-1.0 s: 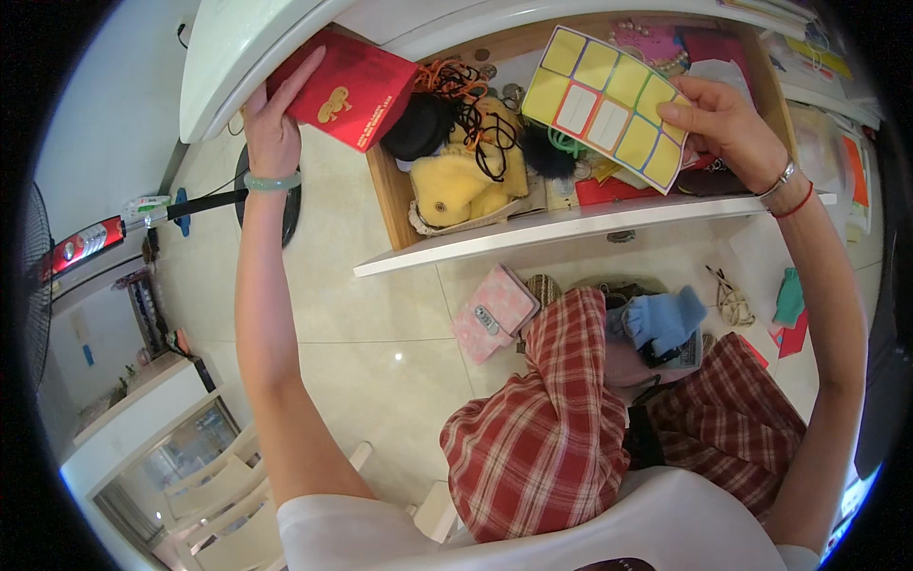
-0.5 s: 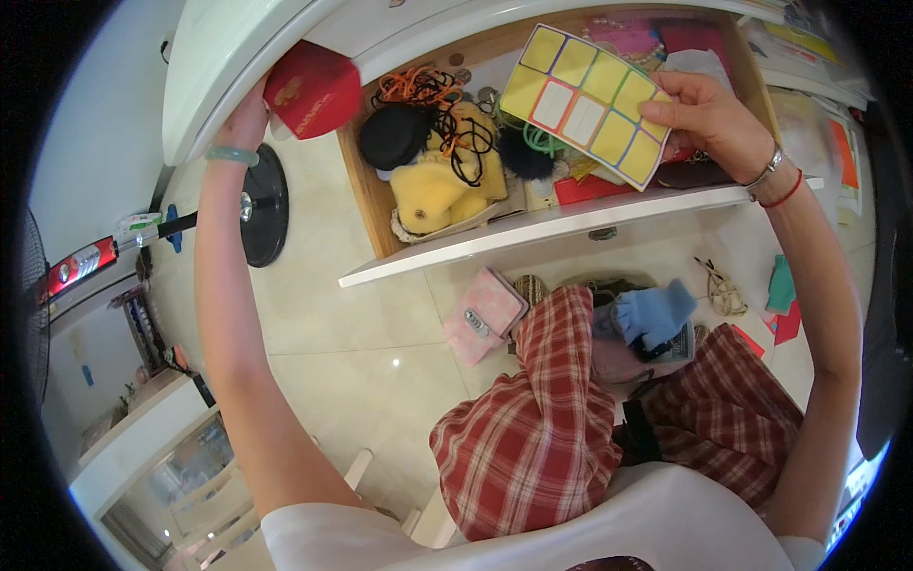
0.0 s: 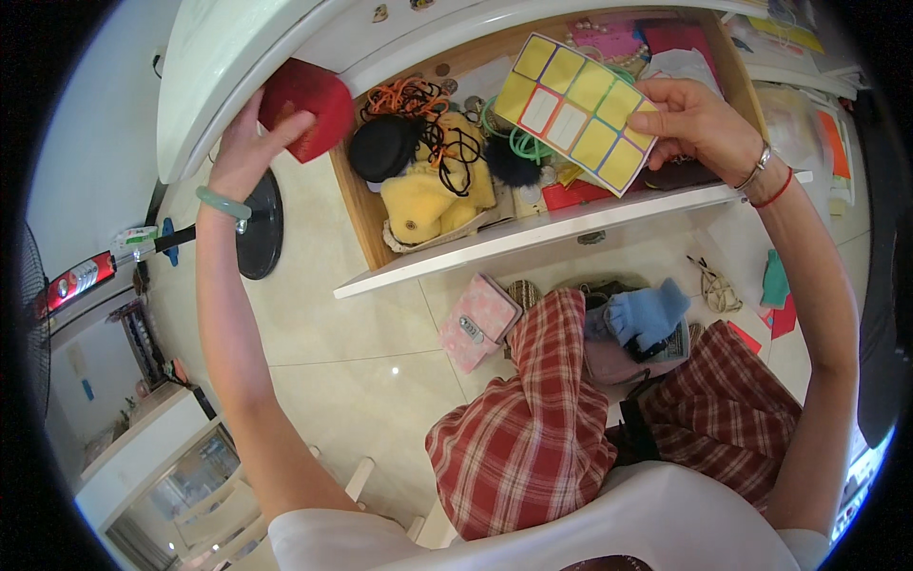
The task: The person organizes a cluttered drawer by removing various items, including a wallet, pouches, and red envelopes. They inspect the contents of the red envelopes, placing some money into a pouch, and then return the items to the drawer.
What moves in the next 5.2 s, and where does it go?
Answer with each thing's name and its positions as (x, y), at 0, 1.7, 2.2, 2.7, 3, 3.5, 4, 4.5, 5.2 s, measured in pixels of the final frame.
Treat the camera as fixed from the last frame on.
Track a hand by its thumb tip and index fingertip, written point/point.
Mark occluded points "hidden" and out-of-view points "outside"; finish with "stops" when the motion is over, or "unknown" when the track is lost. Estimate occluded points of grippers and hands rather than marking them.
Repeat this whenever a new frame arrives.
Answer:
red envelope with gold print: (307, 108) hidden (304, 168) (326, 162) (334, 193) (351, 218) (406, 324) (611, 289) (685, 296)
yellow label sticker sheet: (576, 113) outside hidden hidden hidden hidden hidden hidden hidden
left hand: (302, 114)/(267, 72) (307, 110)/(302, 77) (254, 167)/(251, 154) (337, 159)/(327, 142) (351, 162)/(346, 147) (330, 198)/(336, 193) (417, 283)/(416, 279) (630, 253)/(628, 242) (666, 313)/(715, 251)

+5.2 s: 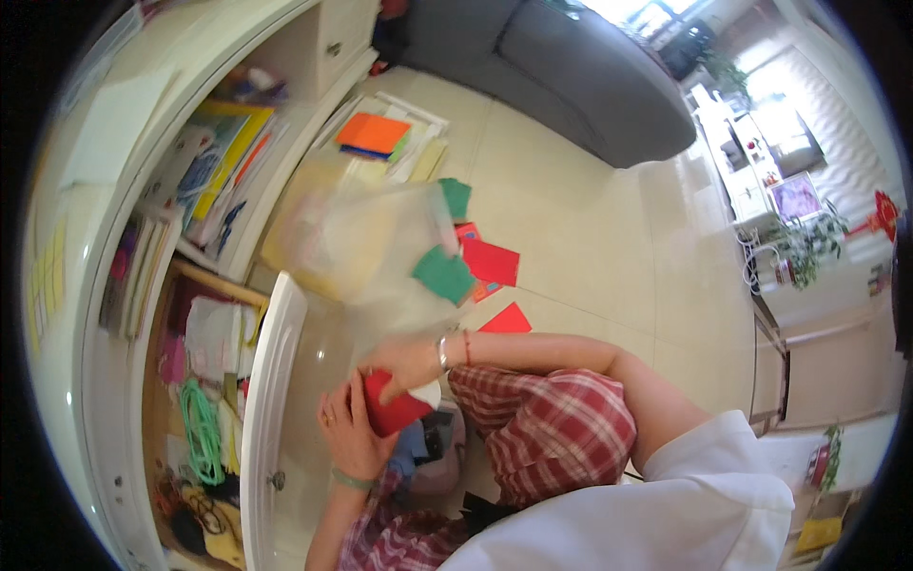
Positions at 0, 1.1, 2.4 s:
red envelope with gold print: (394, 401) (370, 411) (379, 424)
left hand: (394, 430)/(349, 375) (393, 441)/(344, 391) (376, 446)/(359, 387)
right hand: (379, 400)/(354, 374) (377, 402)/(387, 384) (401, 442)/(384, 435)

